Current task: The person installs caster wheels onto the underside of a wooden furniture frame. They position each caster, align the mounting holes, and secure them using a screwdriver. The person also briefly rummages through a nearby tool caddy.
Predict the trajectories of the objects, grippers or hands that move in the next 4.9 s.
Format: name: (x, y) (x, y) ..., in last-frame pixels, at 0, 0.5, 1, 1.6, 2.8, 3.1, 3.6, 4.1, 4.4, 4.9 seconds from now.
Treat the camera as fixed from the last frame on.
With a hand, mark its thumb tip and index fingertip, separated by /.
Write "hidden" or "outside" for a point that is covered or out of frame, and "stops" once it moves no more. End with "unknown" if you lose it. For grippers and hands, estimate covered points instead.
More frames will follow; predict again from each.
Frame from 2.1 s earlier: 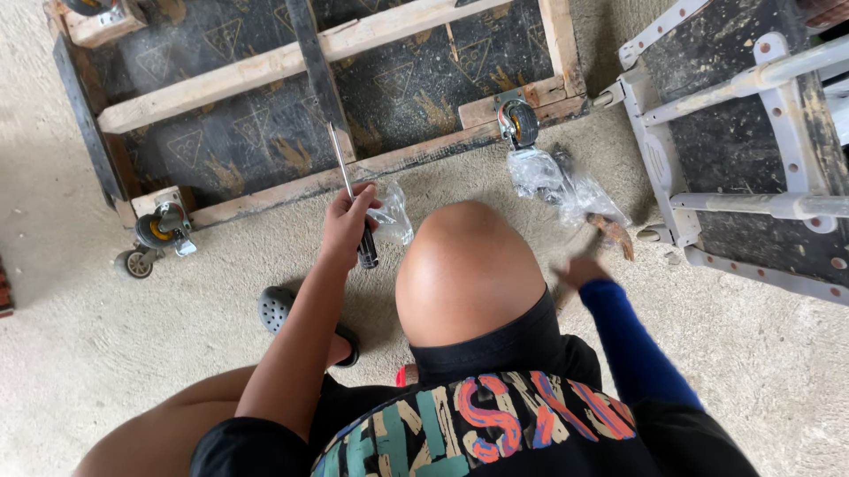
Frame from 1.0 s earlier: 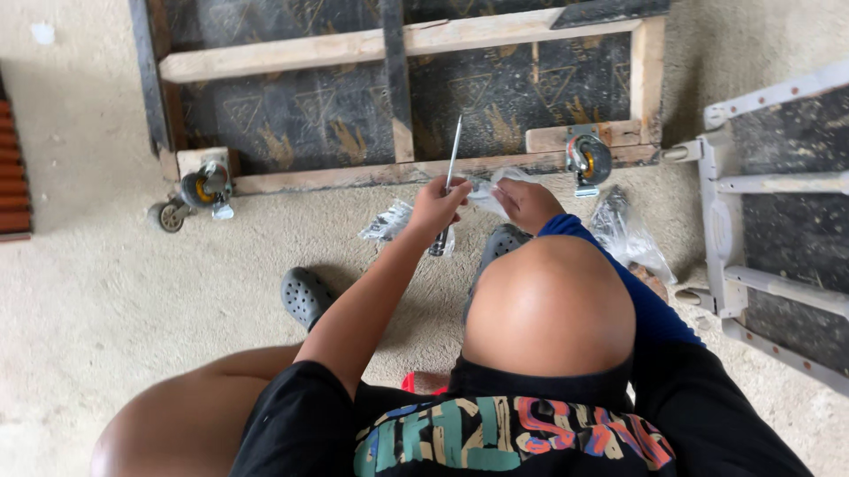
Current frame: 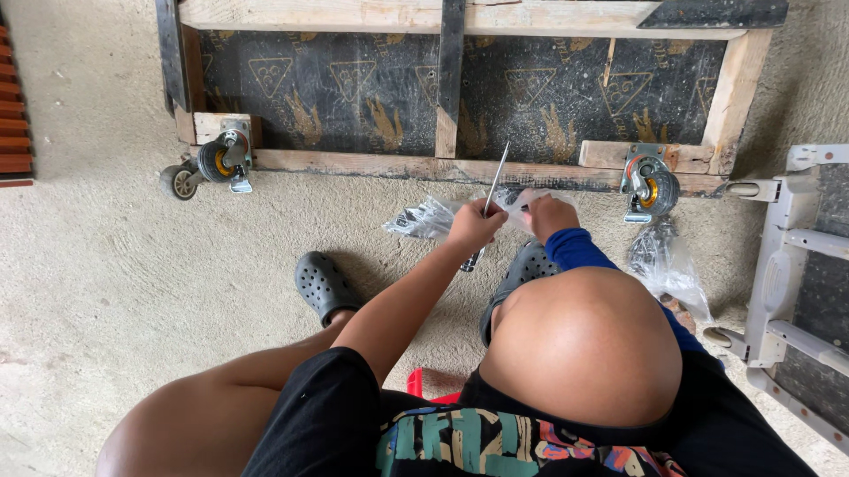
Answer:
black-handled screwdriver: (487, 208) (482, 207) (454, 189) (608, 132) (532, 239) (606, 150) (646, 125) (688, 174) outside (730, 182)
small black screw: hidden hidden hidden (635, 206) hidden hidden hidden (626, 207) (623, 168) (616, 89)
left hand: (507, 214)/(499, 218) (501, 212)/(494, 216) (476, 189)/(471, 191) (611, 224)/(611, 201) (509, 251)/(495, 238) (549, 180)/(533, 168) (625, 209)/(603, 196) (608, 227)/(594, 207) (584, 194)/(572, 186) (595, 105)/(603, 89)
right hand: (520, 213)/(529, 204) (518, 202)/(525, 206) (529, 212)/(531, 203) (664, 208)/(701, 174) (608, 304)/(604, 275) (807, 218)/(817, 204) (671, 204)/(663, 162) (673, 211)/(678, 200) outside (745, 215)/(739, 185)

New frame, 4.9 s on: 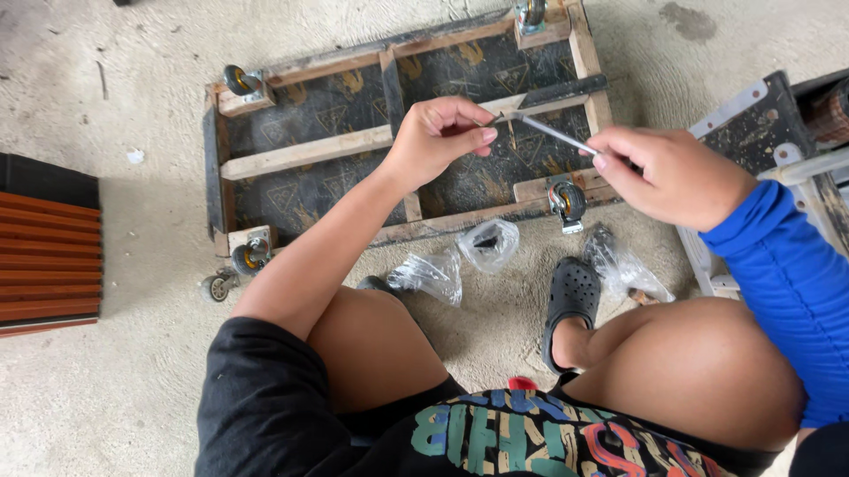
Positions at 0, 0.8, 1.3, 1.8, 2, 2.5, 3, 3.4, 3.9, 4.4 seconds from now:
black-handled screwdriver: (584, 147) (576, 155) (577, 157) (570, 155) (568, 155) (568, 155) (566, 148) (569, 153) (569, 159) (567, 160)
small black screw: (496, 121) (493, 128) (495, 132) (485, 129) (482, 130) (468, 115) (466, 101) (474, 103) (479, 105) (469, 106)
left hand: (488, 133)/(490, 124) (481, 125)/(499, 126) (485, 134)/(498, 129) (483, 132)/(491, 131) (482, 131)/(487, 135) (480, 120)/(487, 121) (479, 111)/(485, 112) (487, 113)/(494, 119) (492, 110)/(512, 117) (478, 102)/(497, 115)
right hand: (601, 161)/(592, 148) (598, 173)/(590, 155) (601, 175)/(593, 157) (597, 181)/(579, 152) (596, 180)/(574, 148) (585, 181)/(570, 148) (582, 172)/(569, 140) (580, 176)/(572, 146) (578, 171)/(568, 154) (574, 204)/(568, 144)

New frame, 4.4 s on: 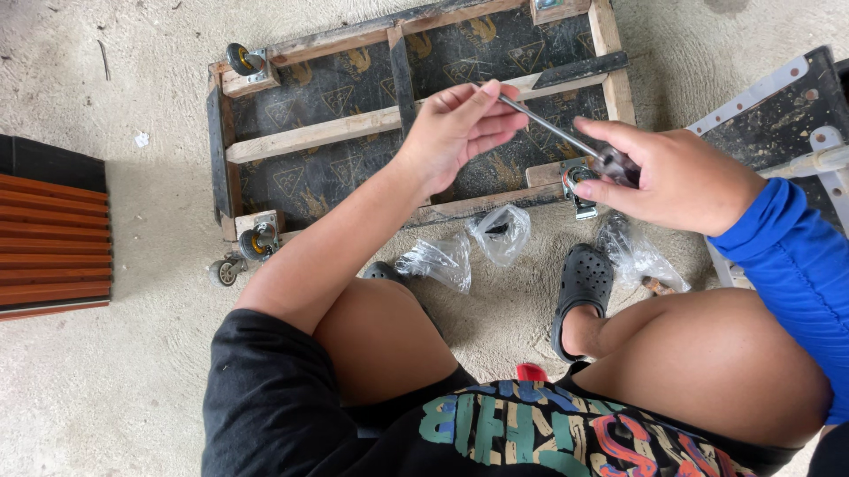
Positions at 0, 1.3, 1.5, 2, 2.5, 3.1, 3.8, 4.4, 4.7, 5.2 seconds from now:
black-handled screwdriver: (584, 146) (577, 107) (577, 110) (577, 113) (576, 115) (568, 117) (568, 118) (573, 116) stops
small black screw: (482, 87) (451, 52) (452, 55) (459, 62) (460, 64) (453, 65) (456, 75) (464, 79) (451, 73) (459, 74)
left hand: (491, 83)/(511, 97) (433, 45)/(482, 51) (433, 47)/(477, 66) (447, 54)/(481, 54) (452, 59)/(479, 55) (440, 57)/(478, 61) (451, 63)/(478, 71) (456, 71)/(483, 74) (459, 71)/(452, 90) (459, 71)/(445, 88)
right hand: (590, 193)/(586, 128) (610, 153)/(613, 100) (609, 154)/(613, 101) (606, 155)/(610, 106) (604, 156)/(610, 106) (602, 160)/(603, 109) (597, 159)/(602, 100) (602, 151)/(614, 94) (605, 149)/(616, 103) (608, 157)/(618, 110)

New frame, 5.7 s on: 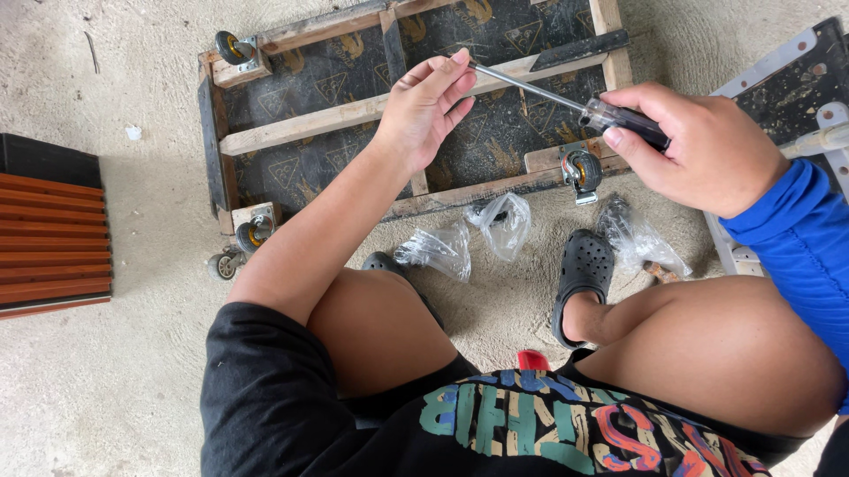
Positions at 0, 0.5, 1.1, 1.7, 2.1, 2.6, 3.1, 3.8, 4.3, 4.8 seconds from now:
black-handled screwdriver: (578, 107) (576, 106) (574, 100) (588, 144) (670, 179) (657, 178) (655, 185) (665, 188) (635, 150) (667, 133)
small black screw: (458, 60) (460, 60) (458, 60) (463, 87) (526, 27) hidden hidden hidden hidden hidden
black tool caddy with telescopic handle: (803, 113) (803, 113) (803, 113) (803, 113) (803, 113) (803, 113) (803, 113) (803, 113) (803, 113) outside
left hand: (461, 55)/(445, 76) (457, 58)/(444, 74) (436, 50)/(448, 69) (457, 77)/(451, 92) (542, 31)/(538, 51) (604, 157)/(607, 174) (611, 182)/(619, 189) (629, 183)/(635, 185) (660, 159)/(654, 171) (705, 171)/(704, 149)
right hand: (611, 142)/(614, 102) (605, 143)/(612, 95) (602, 137)/(620, 92) (623, 184)/(634, 156) (681, 223)/(693, 211) (656, 228)/(664, 217) (654, 233)/(655, 221) (661, 232)/(661, 215) (782, 294)/(815, 299) (707, 288)/(720, 310)

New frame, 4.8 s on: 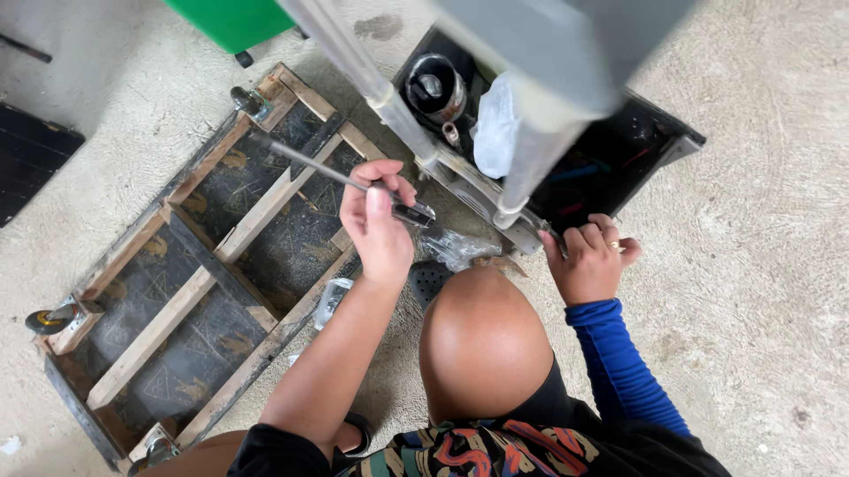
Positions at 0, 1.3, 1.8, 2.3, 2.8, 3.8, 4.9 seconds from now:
black-handled screwdriver: (352, 182) (383, 210) (402, 217) (397, 220) (403, 220) (406, 226) (409, 226)
black tool caddy with telescopic handle: (550, 152) (517, 144) (508, 147) (494, 145) (486, 150) stops
white plastic bag: (497, 126) (523, 144) (546, 220) (549, 193) (500, 209) stops
old caster wheel with white plate: hidden hidden (527, 122) (527, 122) (527, 122) (495, 119) (509, 124)
left hand: (397, 189)/(397, 169) (398, 215)/(394, 204) (419, 221)/(410, 209) (415, 227)/(405, 214) (418, 226)/(409, 212) (422, 234)/(411, 220) (425, 229)/(413, 217)
right hand: (544, 236)/(567, 246) (535, 146)/(536, 148) (525, 197)/(530, 171) (548, 234)/(518, 198) (525, 190)/(530, 188) (515, 98)/(522, 101) (513, 186)/(520, 179)

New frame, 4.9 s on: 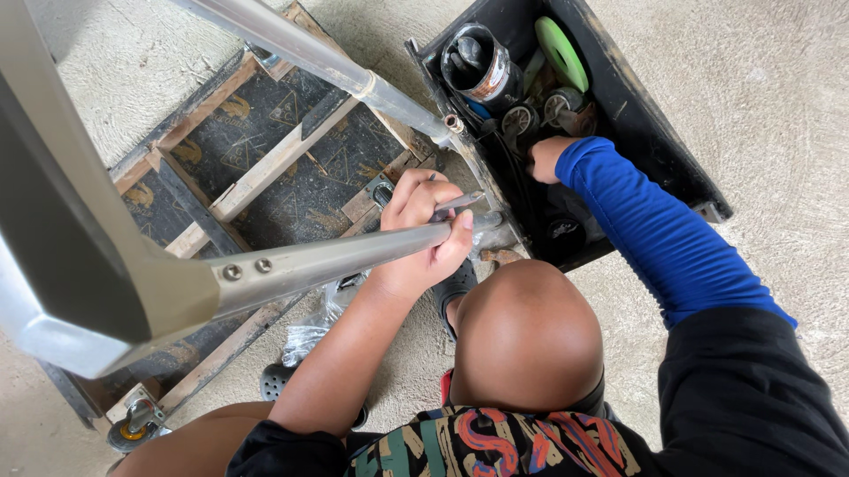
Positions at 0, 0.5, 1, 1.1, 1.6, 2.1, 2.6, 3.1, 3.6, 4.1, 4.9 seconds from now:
black-handled screwdriver: (448, 208) (448, 206) (445, 208) (444, 207) (448, 205) (446, 205) (456, 204) (458, 203) (458, 207) (459, 205) (429, 207)
black tube container with orange label: (479, 66) (479, 66) (479, 66) (479, 66) (478, 65) (515, 80) (535, 43) (514, 29) (550, 5) (537, 26) (486, 72)
right hand: (530, 171)/(537, 164) (535, 189)/(493, 145) (519, 199)/(490, 145) (525, 196)/(491, 148) (500, 126)/(478, 82) (529, 109)/(544, 98) (536, 71)/(550, 72) (531, 74)/(545, 79) (581, 41)/(596, 45) (555, 57)/(570, 59) (504, 154)/(511, 158)

